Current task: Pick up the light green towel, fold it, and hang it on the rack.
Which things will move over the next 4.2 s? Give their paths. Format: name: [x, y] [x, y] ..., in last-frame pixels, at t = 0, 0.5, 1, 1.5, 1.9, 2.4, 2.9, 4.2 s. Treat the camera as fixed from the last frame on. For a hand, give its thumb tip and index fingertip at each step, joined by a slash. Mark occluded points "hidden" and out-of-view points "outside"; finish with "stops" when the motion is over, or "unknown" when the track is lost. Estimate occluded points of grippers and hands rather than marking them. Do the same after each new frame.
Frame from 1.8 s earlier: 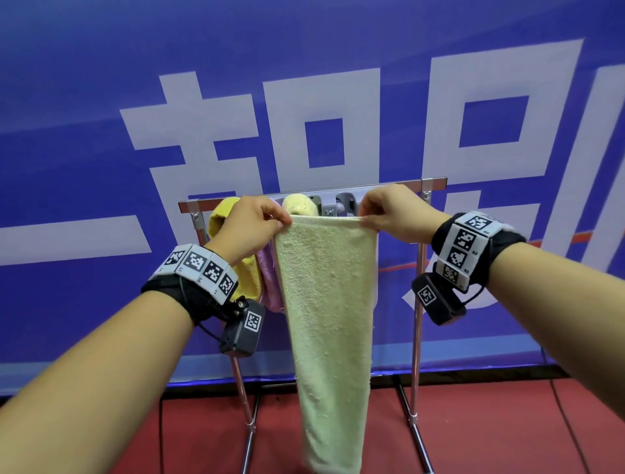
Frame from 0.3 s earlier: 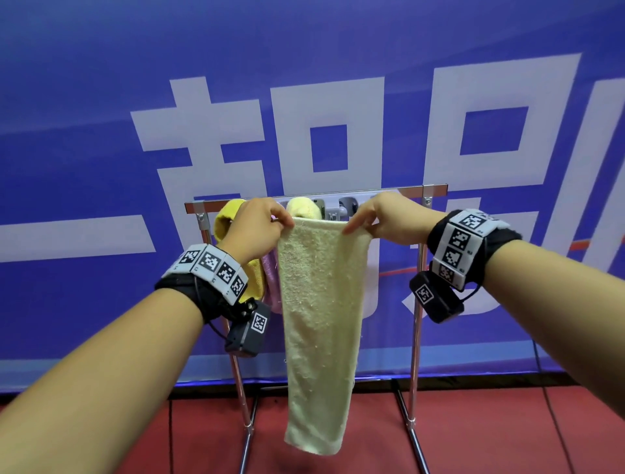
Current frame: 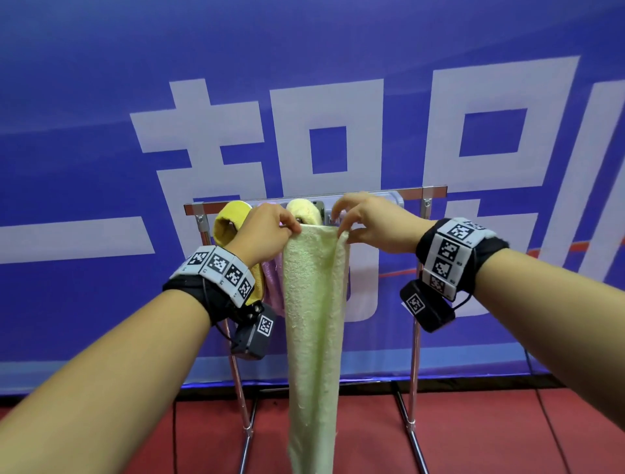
light green towel: [314, 342] [315, 345] [316, 338] [325, 346] [348, 349] [337, 351] [322, 346] [338, 320]
left hand: [287, 228]/[301, 230] [303, 231]/[316, 232] [313, 234]/[322, 223] [316, 237]/[325, 226] [316, 240]/[328, 226] [322, 238]/[326, 228] [313, 228]/[319, 221] [336, 203]/[333, 208]
right hand: [341, 241]/[340, 240] [332, 242]/[329, 240] [318, 232]/[331, 232] [321, 233]/[333, 233] [326, 235]/[336, 234] [333, 240]/[344, 243] [339, 232]/[349, 233] [352, 256]/[351, 229]

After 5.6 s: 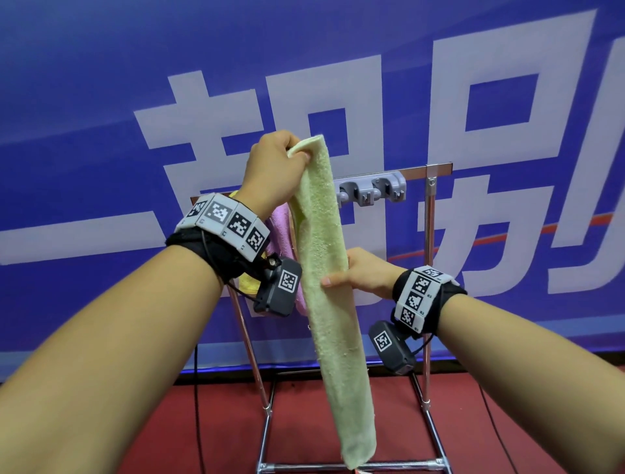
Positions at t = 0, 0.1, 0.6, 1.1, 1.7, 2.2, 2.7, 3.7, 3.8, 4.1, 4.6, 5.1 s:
light green towel: [333, 301] [334, 300] [367, 261] [384, 273] [372, 278] [355, 244] [357, 248] [371, 218] [367, 214] [378, 212] [359, 211] [347, 236]
left hand: [304, 149]/[304, 152] [296, 150]/[296, 154] [269, 236]/[264, 241] [372, 224]/[357, 211] [338, 184]/[340, 182] [284, 206]/[301, 198] [297, 249]/[331, 229] [330, 205]/[318, 210] [315, 208]/[317, 212] [327, 213]/[345, 208] [319, 195]/[320, 191] [316, 198]/[322, 196]
right hand: [323, 284]/[318, 272] [327, 277]/[324, 272] [362, 223]/[361, 221] [370, 213]/[365, 206] [378, 252]/[375, 238] [372, 216]/[372, 223] [388, 217]/[372, 219] [385, 202]/[379, 206] [387, 201]/[380, 204] [383, 190]/[379, 186] [363, 188]/[354, 179] [360, 188]/[354, 183]

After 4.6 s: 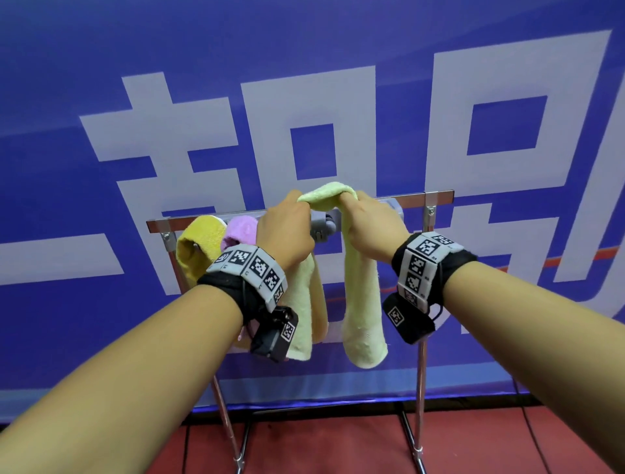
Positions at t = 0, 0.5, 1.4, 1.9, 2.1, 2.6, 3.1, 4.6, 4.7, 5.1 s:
light green towel: [350, 249] [334, 277] [333, 275] [337, 273] [338, 273] [324, 275] [332, 270] stops
left hand: [300, 228]/[303, 223] [297, 230]/[304, 228] [295, 242]/[301, 240] [307, 247]/[308, 242] [306, 252]/[306, 256] [310, 239]/[308, 229] [305, 229]/[303, 222] [307, 219]/[307, 219] [312, 226]/[309, 221] [302, 220]/[308, 218]
right hand: [354, 221]/[344, 209] [351, 220]/[343, 214] [346, 226]/[339, 220] [343, 229]/[337, 221] [339, 231]/[335, 229] [335, 241]/[337, 238] [340, 226]/[336, 217] [330, 215]/[332, 214] stops

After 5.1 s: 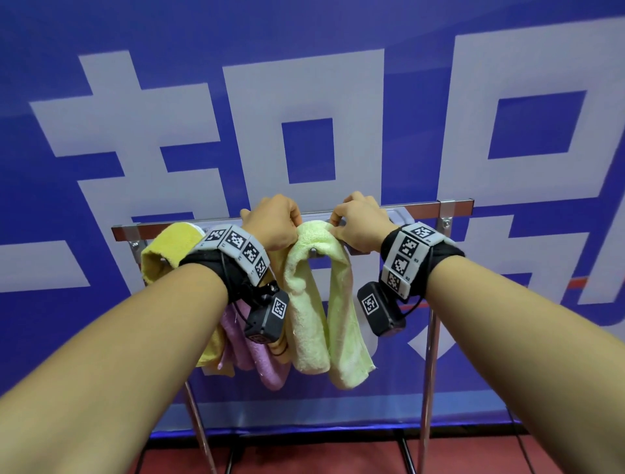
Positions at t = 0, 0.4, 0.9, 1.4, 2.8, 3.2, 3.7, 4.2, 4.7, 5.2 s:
light green towel: [327, 298] [331, 292] [327, 298] [319, 302] [322, 309] [315, 305] [324, 294] [329, 286] [325, 302] [335, 312]
left hand: [292, 232]/[301, 231] [283, 221]/[297, 218] [283, 233]/[290, 235] [272, 262]/[284, 256] [270, 251]/[283, 249] [272, 255]/[287, 256] [282, 267]/[296, 263] [287, 270]/[294, 260] [292, 271]/[312, 262] [286, 289]/[290, 279]
right hand: [326, 225]/[330, 227] [333, 217]/[337, 215] [334, 216]/[327, 215] [292, 261]/[287, 258] [291, 266]/[291, 260] [318, 276]/[312, 281] [325, 329]/[299, 304] [332, 328]/[324, 322] [344, 305]/[322, 280] [345, 291]/[333, 277]

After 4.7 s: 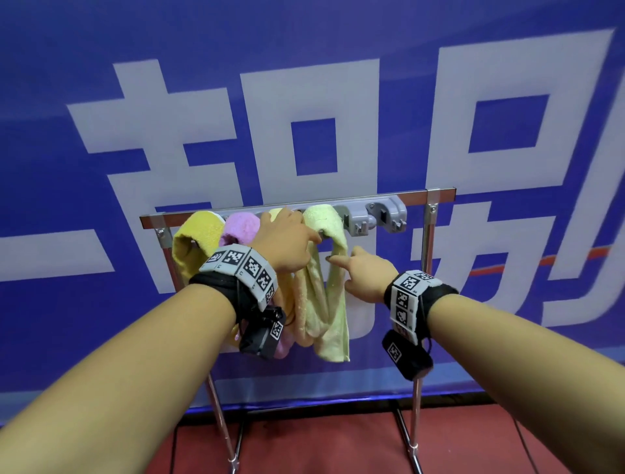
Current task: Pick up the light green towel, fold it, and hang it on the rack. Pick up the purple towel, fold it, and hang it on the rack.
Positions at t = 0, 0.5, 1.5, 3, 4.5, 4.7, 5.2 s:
light green towel: [329, 279] [340, 288] [332, 360] stops
left hand: [305, 247]/[321, 240] [300, 262]/[302, 255] [331, 468]/[335, 455] outside [290, 426]/[297, 436] [248, 401]/[259, 406] [204, 377]/[218, 378]
right hand: [348, 276]/[328, 257] [349, 263]/[338, 253] outside/[363, 448] outside outside [382, 466]/[410, 457] [412, 401]/[413, 406]

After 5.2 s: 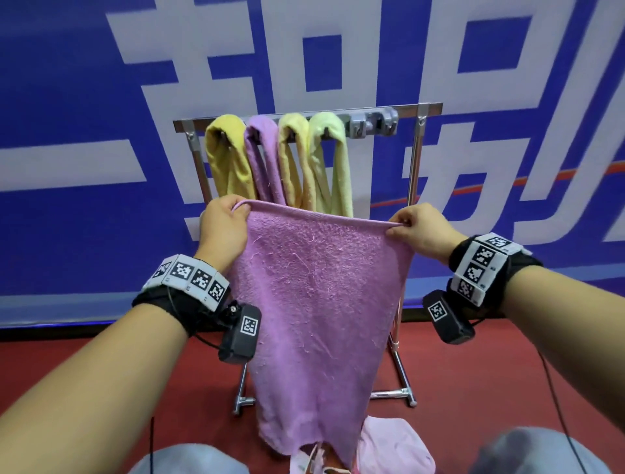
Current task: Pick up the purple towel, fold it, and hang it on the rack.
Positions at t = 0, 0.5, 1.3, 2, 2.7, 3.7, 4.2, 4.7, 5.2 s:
purple towel: [317, 318] [323, 314] [349, 328] [345, 334] [360, 330] [332, 305] [343, 328] [353, 309] [340, 287]
left hand: [243, 201]/[252, 206] [250, 214]/[253, 214] [281, 234]/[287, 231] [312, 230]/[321, 231] [328, 227]/[336, 223] [296, 223]/[310, 218] [292, 209]/[309, 207] [291, 201]/[309, 199] [281, 199]/[303, 199]
right hand: [388, 231]/[389, 234] [408, 207]/[407, 210] [405, 230]/[384, 227] [337, 229]/[344, 232] [339, 234]/[343, 231] [375, 220]/[366, 205] [375, 217]/[368, 218] [390, 213]/[374, 220] [366, 198]/[372, 203]

